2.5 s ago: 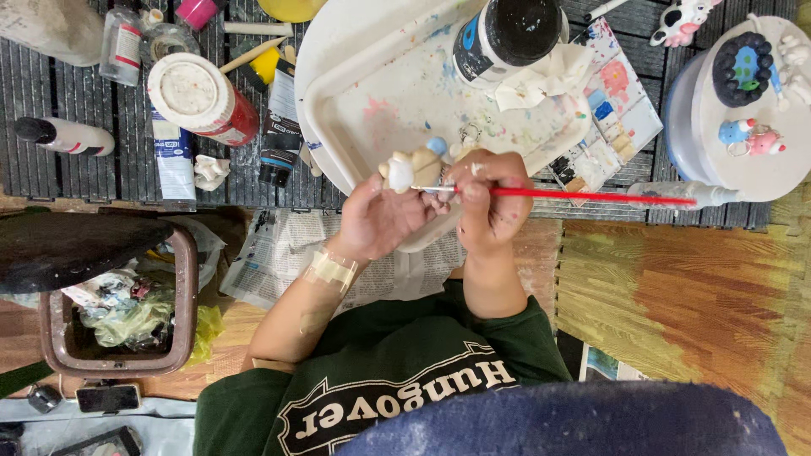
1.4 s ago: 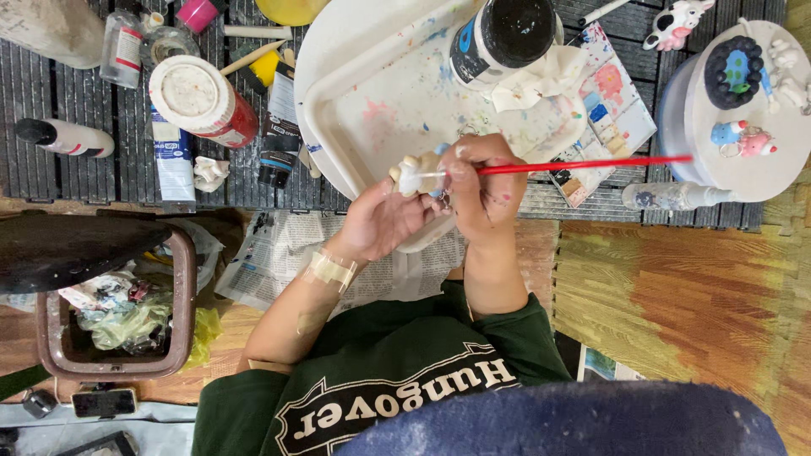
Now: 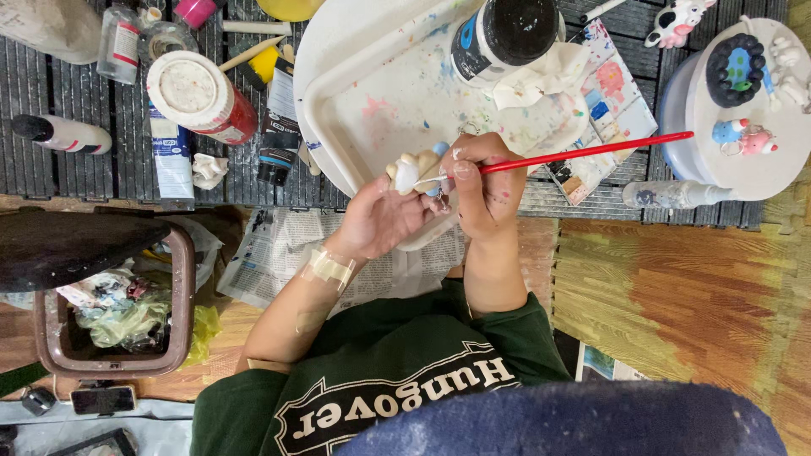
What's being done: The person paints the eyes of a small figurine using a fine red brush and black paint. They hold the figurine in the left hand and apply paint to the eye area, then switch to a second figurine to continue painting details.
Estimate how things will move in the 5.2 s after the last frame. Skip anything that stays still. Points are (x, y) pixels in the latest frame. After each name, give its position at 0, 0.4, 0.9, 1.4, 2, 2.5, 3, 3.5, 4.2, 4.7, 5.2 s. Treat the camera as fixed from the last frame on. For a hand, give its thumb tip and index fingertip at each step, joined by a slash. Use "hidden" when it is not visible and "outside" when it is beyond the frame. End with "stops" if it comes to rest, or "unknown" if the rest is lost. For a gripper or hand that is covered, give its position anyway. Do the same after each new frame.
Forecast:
red paintbrush: (553, 157) (552, 162) (544, 162) (539, 168) (546, 171) (553, 166) (544, 179) (549, 176) (546, 183) (543, 187) (549, 178)
left hand: (383, 174)/(441, 159) (383, 172)/(436, 161) (385, 171)/(436, 165) (385, 171)/(431, 165) (384, 172)/(435, 173) (383, 173)/(434, 171) (383, 176)/(432, 168) (386, 177)/(432, 176) (387, 176)/(433, 162) (385, 176)/(432, 165) (382, 177)/(431, 169)
right hand: (462, 161)/(459, 162) (480, 156)/(472, 148) (468, 172)/(458, 172) (459, 174)/(450, 173) (469, 169)/(457, 165) (479, 164)/(463, 159) (463, 179)/(451, 178) (468, 170)/(457, 168) (463, 178)/(454, 173) (459, 182)/(450, 182) (470, 178)/(460, 180)

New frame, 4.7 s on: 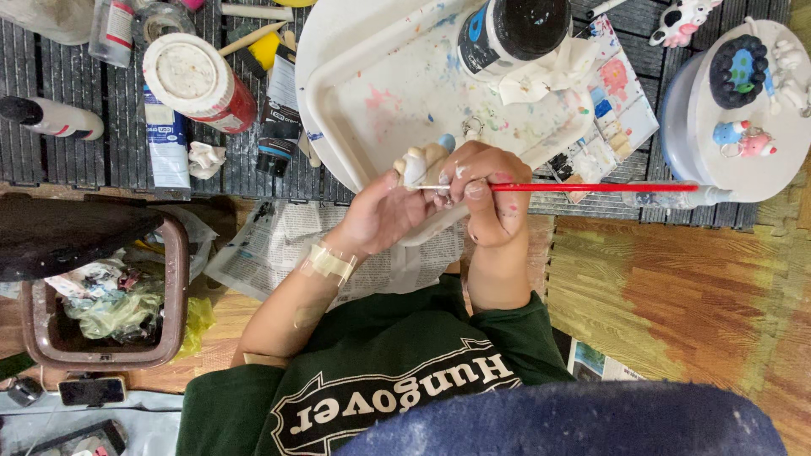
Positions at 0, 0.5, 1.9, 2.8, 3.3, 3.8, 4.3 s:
red paintbrush: (555, 187) (560, 178) (563, 173) (532, 218) (542, 214) (546, 209) (540, 204)
right hand: (469, 180)/(460, 179) (481, 176)/(468, 177) (496, 168)/(481, 161) (477, 189)/(466, 181) (478, 195)/(468, 184) (478, 192)/(466, 186) (484, 182)/(470, 174)

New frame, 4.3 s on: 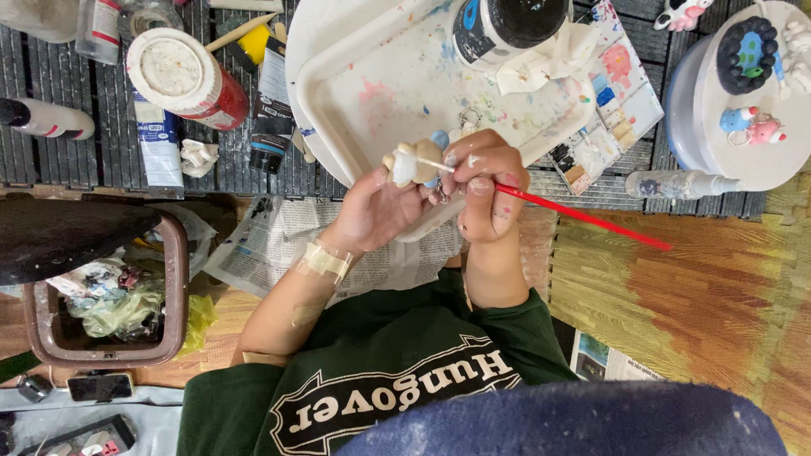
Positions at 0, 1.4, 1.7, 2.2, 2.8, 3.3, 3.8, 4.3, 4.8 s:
red paintbrush: (540, 201) (547, 203) (550, 199) (552, 200) (546, 200) (553, 196) (537, 219) stops
left hand: (381, 169)/(433, 168) (388, 175)/(436, 161) (389, 174)/(435, 161) (387, 173)/(431, 165) (389, 176)/(435, 166) (394, 182)/(440, 176) (394, 187)/(435, 180) (395, 184)/(434, 177) (394, 185)/(428, 184)
right hand: (481, 179)/(466, 170) (474, 189)/(461, 177) (473, 190)/(462, 181) (479, 188)/(466, 179) (468, 190)/(457, 178) (491, 180)/(483, 167) (481, 200)/(468, 185) (482, 204)/(471, 188) (478, 199)/(467, 184)

